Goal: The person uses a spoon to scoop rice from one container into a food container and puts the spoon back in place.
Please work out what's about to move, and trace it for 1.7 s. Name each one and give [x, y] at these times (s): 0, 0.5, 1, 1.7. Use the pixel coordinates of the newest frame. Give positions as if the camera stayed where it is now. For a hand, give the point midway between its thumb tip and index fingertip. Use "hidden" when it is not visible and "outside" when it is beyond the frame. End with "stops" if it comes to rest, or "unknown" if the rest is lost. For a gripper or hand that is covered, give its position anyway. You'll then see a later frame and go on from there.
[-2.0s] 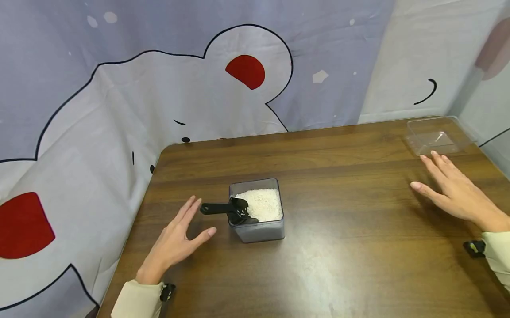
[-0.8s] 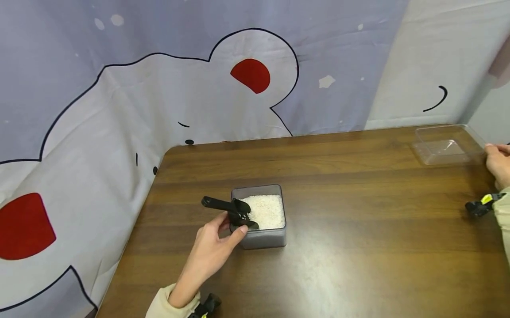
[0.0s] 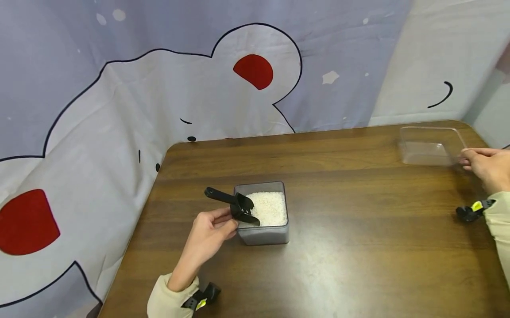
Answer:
clear shallow plastic food container: [432, 147] [404, 152] [374, 157] hidden
right hand: [456, 149] [429, 156] [397, 163] unknown

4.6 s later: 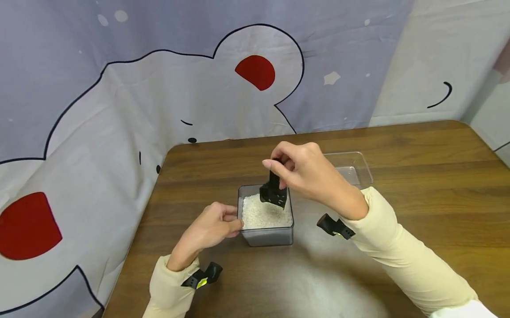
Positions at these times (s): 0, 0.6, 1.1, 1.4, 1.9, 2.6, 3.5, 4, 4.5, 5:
black plastic scoop: [274, 187] [283, 191] [284, 196] [283, 197] [283, 198] [285, 191] [284, 189] [298, 176] [327, 160] hidden
right hand: [265, 168] [285, 176] [293, 184] [294, 185] [294, 185] [302, 176] [302, 175] [319, 166] [349, 154] unknown

